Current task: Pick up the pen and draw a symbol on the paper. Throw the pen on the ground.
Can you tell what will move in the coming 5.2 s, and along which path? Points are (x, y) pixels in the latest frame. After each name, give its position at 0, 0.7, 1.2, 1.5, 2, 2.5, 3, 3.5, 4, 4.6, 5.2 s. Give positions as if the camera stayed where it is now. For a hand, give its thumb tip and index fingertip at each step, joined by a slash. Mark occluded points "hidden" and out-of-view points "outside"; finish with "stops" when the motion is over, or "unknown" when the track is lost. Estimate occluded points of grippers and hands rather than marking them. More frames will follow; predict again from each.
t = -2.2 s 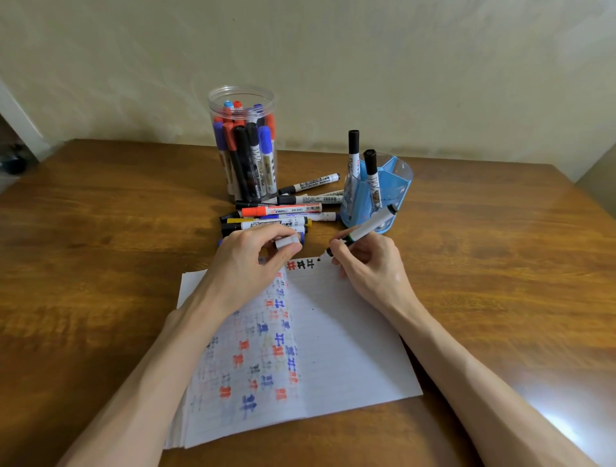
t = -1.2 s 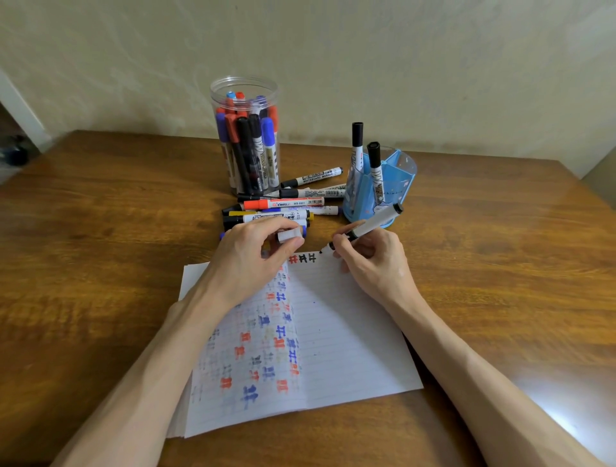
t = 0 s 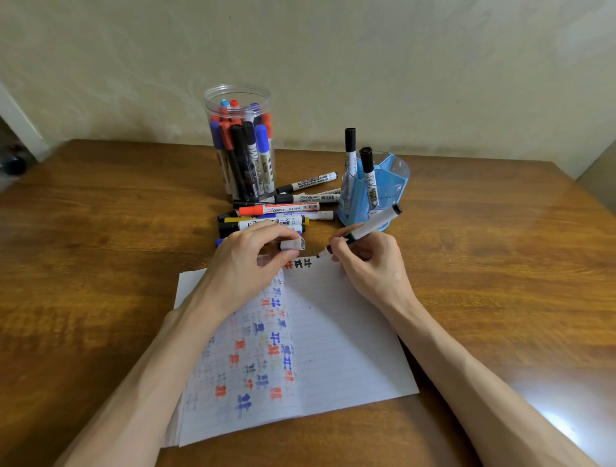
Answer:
white marker with black band: (362, 230) (338, 243) (324, 243) (325, 247) (320, 242) (253, 203) outside outside hidden hidden hidden
left hand: (296, 253)/(299, 236) (290, 250)/(298, 229) (288, 244)/(293, 223) (292, 246)/(296, 228) (294, 240)/(297, 231) (226, 185)/(234, 181) outside outside outside/(2, 401) (251, 235)/(254, 221) (260, 219)/(260, 208)
right hand: (338, 240)/(335, 245) (341, 232)/(323, 231) (330, 246)/(329, 240) (329, 249)/(329, 248) (327, 244)/(327, 243) (303, 274)/(304, 238) (202, 329)/(186, 309) outside (121, 319)/(96, 314) (305, 263)/(292, 253) (317, 252)/(308, 243)

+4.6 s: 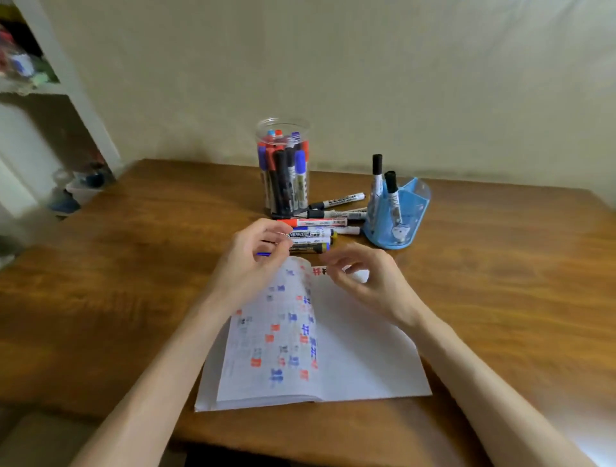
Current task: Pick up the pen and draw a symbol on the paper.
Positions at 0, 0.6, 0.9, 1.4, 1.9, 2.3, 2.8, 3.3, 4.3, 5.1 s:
white whiteboard marker with black cap and bold label: hidden (310, 229) (361, 239) (367, 240) (432, 222) (388, 241) (380, 244) (380, 244) (380, 247) (385, 243)
left hand: (289, 242)/(292, 230) (295, 231)/(296, 221) (343, 249)/(348, 234) (341, 258)/(341, 246) (295, 233)/(304, 246) (319, 244)/(323, 237) (323, 258)/(323, 244) (324, 261)/(324, 249) (323, 259)/(323, 245) (320, 261)/(324, 242)
right hand: (333, 270)/(322, 260) (344, 261)/(336, 253) (347, 241)/(344, 253) (358, 236)/(352, 259) (412, 218)/(401, 237) (365, 247)/(364, 246) (357, 253)/(357, 256) (357, 255)/(360, 259) (355, 256)/(356, 259) (362, 255)/(360, 257)

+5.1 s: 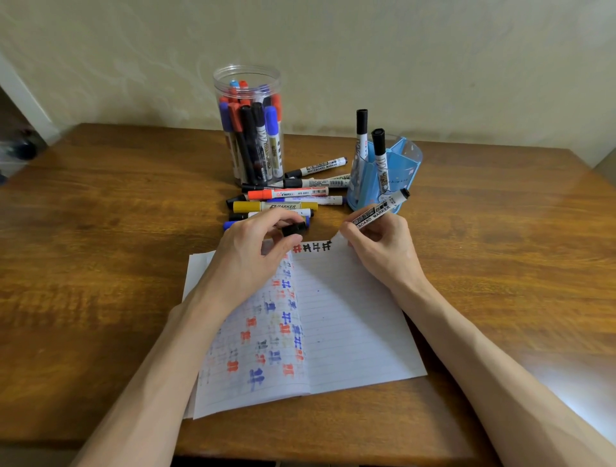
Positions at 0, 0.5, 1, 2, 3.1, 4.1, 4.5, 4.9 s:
white whiteboard marker with black cap and bold label: (372, 213) (367, 213) (335, 230) (334, 236) (388, 145) (380, 162) stops
black and gold marker with blue cap: (232, 225) (232, 225) (232, 225) (232, 225) (232, 225) (232, 225) (284, 213) (333, 220)
left hand: (299, 237)/(303, 215) (302, 242)/(304, 221) (294, 236)/(298, 219) (296, 233)/(306, 217) (389, 124)/(386, 105) (284, 216)/(280, 194) (288, 216)/(283, 205) (329, 239)/(324, 208)
right hand: (346, 227)/(343, 230) (336, 222)/(337, 218) (344, 230)/(339, 226) (337, 234)/(338, 235) (397, 197)/(423, 163) (372, 217)/(369, 205) (358, 218)/(354, 215) (352, 210)/(346, 211)

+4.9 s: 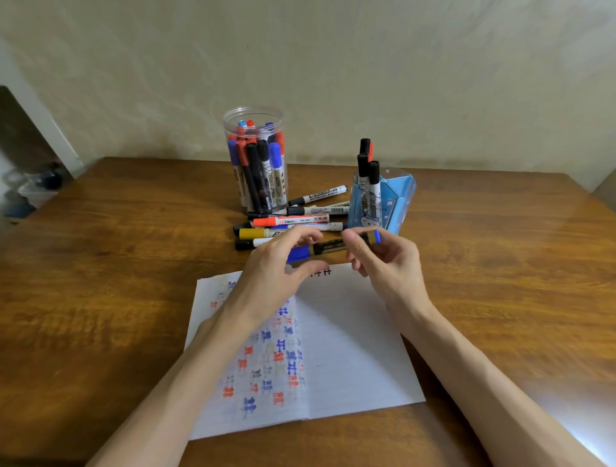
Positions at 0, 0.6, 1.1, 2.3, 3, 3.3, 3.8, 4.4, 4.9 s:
black and gold marker with blue cap: (334, 246) (395, 230) (363, 244) (365, 243) (367, 244) (363, 246) (367, 244) (371, 238) (340, 248)
left hand: (328, 265)/(322, 235) (292, 247)/(302, 249) (318, 266)/(317, 251) (307, 257)/(311, 245) (305, 257)/(311, 245) (305, 257)/(311, 245) (306, 260)/(311, 242) (310, 265)/(309, 248) (306, 261)/(309, 245)
right hand: (349, 237)/(343, 239) (383, 224)/(376, 233) (348, 247)/(350, 239) (351, 247)/(353, 262) (352, 246)/(354, 258) (349, 251)/(348, 263) (351, 248)/(353, 262) (353, 238)/(351, 242) (345, 244)/(333, 241)

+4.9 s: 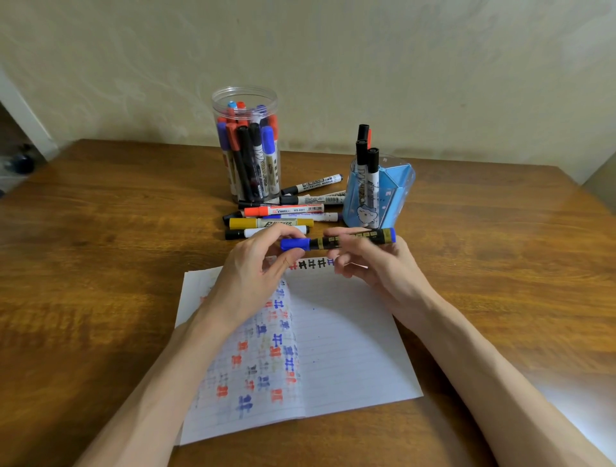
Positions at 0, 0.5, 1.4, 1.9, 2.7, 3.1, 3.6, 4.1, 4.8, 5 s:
black and gold marker with blue cap: (339, 240) (328, 253) (344, 179) (369, 145) (381, 192) stops
white marker with black cap and small print: (262, 232) (262, 232) (262, 232) (262, 232) (262, 232) (262, 232) (272, 231) (313, 231) (358, 233) (361, 231)
left hand: (301, 252)/(304, 236) (292, 251)/(301, 238) (315, 179)/(314, 168) (360, 130)/(347, 114) (376, 180)/(373, 159) (296, 222)/(295, 204) (271, 238)/(264, 220) (307, 236)/(302, 224) (320, 249)/(322, 234) (320, 244)/(325, 243)
right hand: (342, 235)/(329, 232) (338, 255)/(329, 248) (395, 217)/(414, 186) (385, 223)/(408, 191) (377, 228)/(408, 193) (378, 231)/(397, 202) (372, 235)/(380, 212) (337, 236)/(335, 235) (349, 223)/(345, 251) (351, 221)/(349, 247)

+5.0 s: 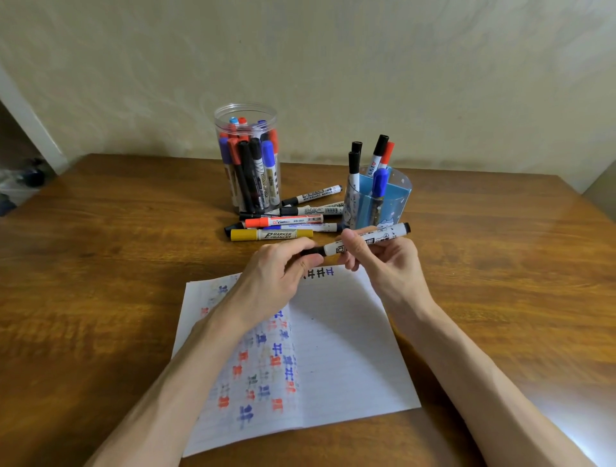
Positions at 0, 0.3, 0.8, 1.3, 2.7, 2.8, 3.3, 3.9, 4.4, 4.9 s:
white marker with black cap and small print: (356, 243) (388, 233) (377, 240) (368, 244) (369, 245) (371, 245) (372, 242) (368, 238) (335, 255) (329, 255)
left hand: (318, 255)/(323, 254) (287, 242)/(295, 241) (304, 260)/(306, 251) (307, 262)/(307, 254) (307, 265)/(307, 255) (307, 265)/(307, 256) (307, 266)/(308, 254) (310, 266)/(310, 252) (302, 263)/(303, 246) (294, 259)/(301, 243)
right hand: (347, 232)/(346, 257) (375, 223)/(369, 240) (354, 245)/(356, 245) (351, 251)/(352, 256) (350, 255)/(352, 261) (353, 251)/(354, 259) (352, 255)/(354, 260) (352, 245)/(349, 245) (343, 246)/(328, 243) (343, 261)/(338, 253)

